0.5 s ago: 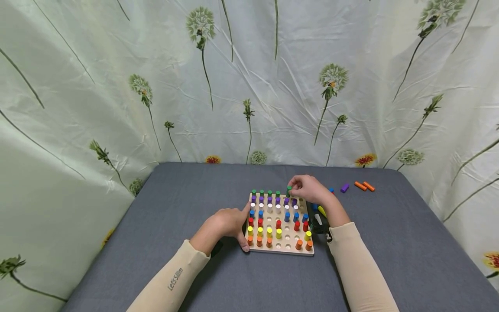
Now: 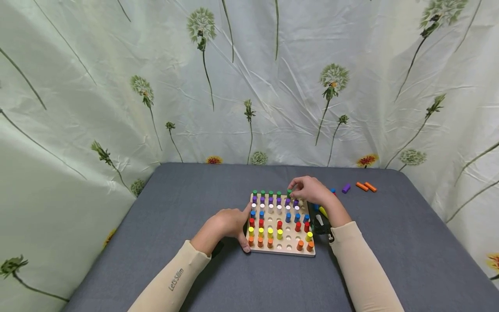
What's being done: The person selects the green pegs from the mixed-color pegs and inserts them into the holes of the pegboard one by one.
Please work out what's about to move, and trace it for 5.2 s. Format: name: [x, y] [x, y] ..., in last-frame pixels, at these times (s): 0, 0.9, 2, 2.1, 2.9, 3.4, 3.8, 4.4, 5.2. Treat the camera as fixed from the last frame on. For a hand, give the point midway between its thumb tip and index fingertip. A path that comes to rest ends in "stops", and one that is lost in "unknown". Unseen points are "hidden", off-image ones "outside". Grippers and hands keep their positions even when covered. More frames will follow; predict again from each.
green cylindrical peg: hidden hidden [328, 207] [328, 207] [328, 207] [327, 206] [327, 205] [322, 184] [302, 190]
right hand: [288, 195] [286, 197] [331, 190] [334, 193] [328, 204] [326, 207] [326, 204] [320, 187] [302, 192]

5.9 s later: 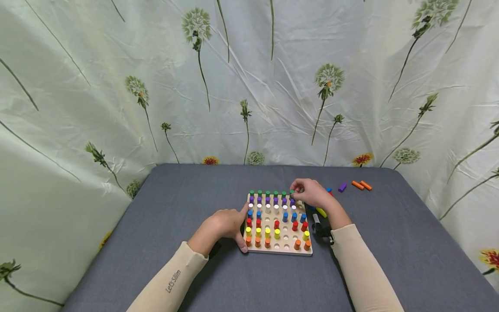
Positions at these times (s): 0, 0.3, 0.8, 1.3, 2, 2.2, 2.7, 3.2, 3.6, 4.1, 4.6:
green cylindrical peg: [330, 213] [330, 213] [330, 213] [330, 213] [330, 213] [330, 213] [330, 215] [319, 194] [310, 192] [302, 196] [300, 195]
right hand: [291, 195] [290, 196] [294, 194] [325, 192] [331, 210] [330, 212] [327, 213] [319, 198] [310, 194] [301, 196] [299, 197]

